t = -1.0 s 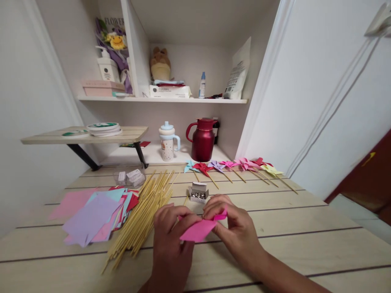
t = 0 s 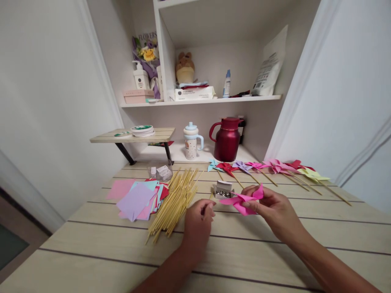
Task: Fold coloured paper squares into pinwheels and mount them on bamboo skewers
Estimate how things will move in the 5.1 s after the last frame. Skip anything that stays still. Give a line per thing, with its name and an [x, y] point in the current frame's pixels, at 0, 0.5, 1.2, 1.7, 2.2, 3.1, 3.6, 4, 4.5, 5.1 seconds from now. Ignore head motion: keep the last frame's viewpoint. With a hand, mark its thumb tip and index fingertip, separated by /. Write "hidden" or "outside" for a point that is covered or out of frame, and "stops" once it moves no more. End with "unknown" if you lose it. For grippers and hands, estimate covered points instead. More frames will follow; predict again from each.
bright pink paper pinwheel: [244, 201] [249, 198] [249, 199] [249, 200] [249, 199] [247, 199] [257, 188] [252, 197] [254, 196] [258, 194]
bamboo skewer: hidden hidden hidden hidden hidden [180, 199] [210, 200] [220, 201] [223, 206] [220, 203]
left hand: [211, 204]/[216, 207] [224, 218]/[230, 222] [153, 218]/[155, 217] [162, 222]/[164, 227] [170, 213]/[168, 218] [169, 206]/[172, 212] [220, 192]/[214, 202] [224, 203]/[225, 210] [230, 204]/[228, 219] [227, 204]/[229, 208]
right hand: [243, 201]/[245, 202] [247, 199]/[250, 198] [248, 199]/[251, 199] [248, 199]/[249, 200] [247, 199]/[250, 200] [246, 199]/[248, 201] [259, 188]/[262, 188] [251, 197]/[255, 197] [254, 196]/[257, 196] [257, 194]/[261, 193]

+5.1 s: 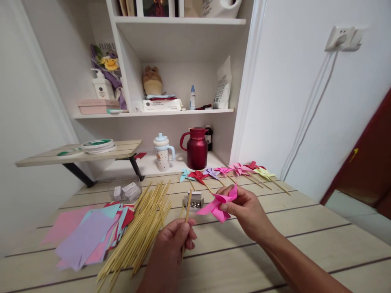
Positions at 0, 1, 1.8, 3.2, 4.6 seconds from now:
bright pink paper pinwheel: [220, 204] [219, 207] [218, 207] [215, 226] [217, 231]
bamboo skewer: [186, 221] [179, 220] [166, 219] [176, 220] [183, 217]
left hand: [192, 222]/[196, 225] [183, 223]/[180, 225] [169, 212]/[167, 212] [182, 217]/[181, 208] [185, 220]/[186, 215]
right hand: [219, 205]/[223, 203] [217, 208]/[222, 206] [217, 209]/[222, 206] [215, 223]/[221, 223] [217, 227]/[221, 227]

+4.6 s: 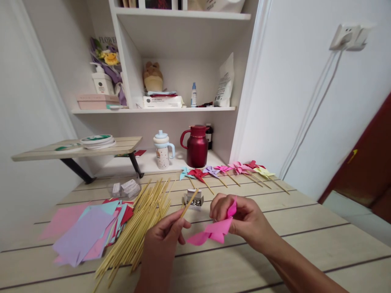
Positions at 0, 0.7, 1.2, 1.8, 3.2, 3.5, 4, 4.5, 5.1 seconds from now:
bright pink paper pinwheel: [218, 228] [212, 227] [211, 229] [210, 231] [219, 205] [219, 206] [219, 207] [215, 204] [224, 184]
bamboo skewer: [183, 214] [187, 214] [184, 215] [184, 217] [161, 222] [164, 220] [181, 215] [170, 208] [203, 215]
left hand: [185, 217]/[186, 212] [183, 224]/[184, 215] [185, 220]/[183, 217] [184, 222]/[183, 219] [176, 215]/[176, 211] [180, 225]/[175, 199] [185, 218]/[182, 201] [166, 208]/[167, 193] [187, 218]/[192, 202]
right hand: [218, 224]/[222, 224] [216, 220]/[217, 222] [215, 223]/[215, 224] [213, 224]/[213, 226] [220, 204]/[226, 204] [219, 205]/[224, 204] [217, 207]/[223, 205] [219, 207]/[221, 203] [226, 186]/[225, 186]

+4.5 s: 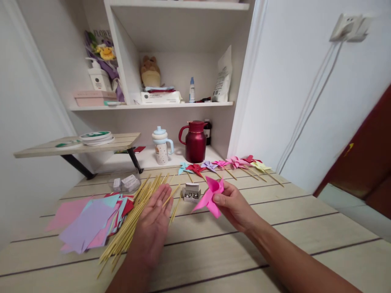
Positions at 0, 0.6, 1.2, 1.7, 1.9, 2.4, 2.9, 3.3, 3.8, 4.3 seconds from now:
bright pink paper pinwheel: [210, 196] [219, 178] [207, 189] [206, 191] [215, 185] [202, 210] [201, 213] [201, 217] [200, 215] [207, 210]
bamboo skewer: [168, 200] [199, 206] [210, 234] [193, 228] [187, 213] [180, 204] [185, 205] [182, 203] [184, 203] [195, 205]
left hand: [164, 200]/[165, 187] [184, 209]/[188, 195] [201, 217]/[212, 224] [204, 223]/[207, 226] [189, 209]/[192, 216] [181, 206]/[181, 203] [185, 211]/[188, 209] [183, 209]/[187, 219] [186, 212]/[187, 224] [190, 216]/[185, 234]
right hand: [213, 198]/[216, 195] [221, 179]/[220, 179] [210, 191]/[212, 188] [207, 193]/[210, 192] [217, 187]/[219, 186] [208, 204]/[204, 206] [211, 206]/[205, 208] [211, 212]/[207, 213] [214, 211]/[207, 212] [218, 205]/[213, 205]

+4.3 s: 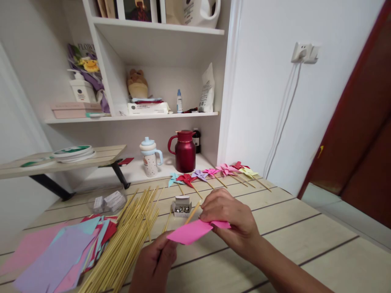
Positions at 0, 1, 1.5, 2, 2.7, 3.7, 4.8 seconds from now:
bright pink paper pinwheel: [195, 230] [196, 231] [200, 230] [200, 229] [201, 230] [201, 231] [198, 238]
bamboo skewer: [185, 224] [188, 226] [190, 226] [190, 226] [191, 226] [186, 232] [156, 221]
right hand: [207, 223]/[201, 224] [210, 217]/[202, 224] [210, 218]/[204, 222] [210, 219]/[204, 221] [210, 218]/[204, 222] [207, 224]/[207, 217] [208, 228]/[199, 229]

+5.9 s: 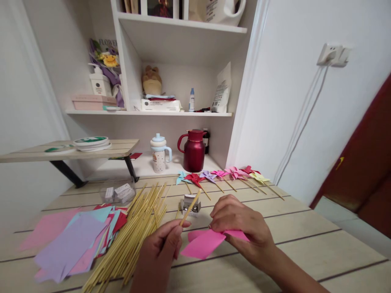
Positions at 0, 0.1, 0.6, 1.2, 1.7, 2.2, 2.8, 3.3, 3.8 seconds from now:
bright pink paper pinwheel: [208, 242] [207, 242] [206, 241] [209, 234] [211, 234] [211, 235] [208, 239] [209, 238] [213, 241]
bamboo skewer: [183, 221] [184, 221] [187, 226] [192, 229] [194, 230] [197, 231] [192, 232] stops
left hand: [182, 227]/[187, 227] [183, 229]/[188, 227] [184, 237]/[189, 230] [184, 239]/[183, 256] [184, 241]/[180, 258] [185, 243]/[189, 238] [180, 242]/[186, 234] [180, 245]/[186, 234] [178, 253]/[186, 236]
right hand: [222, 236]/[211, 234] [222, 236]/[211, 234] [222, 234]/[211, 232] [221, 224]/[216, 226] [223, 226]/[216, 225] [224, 227]/[219, 225] [226, 232]/[217, 228] [225, 229]/[219, 220] [227, 228]/[217, 218]

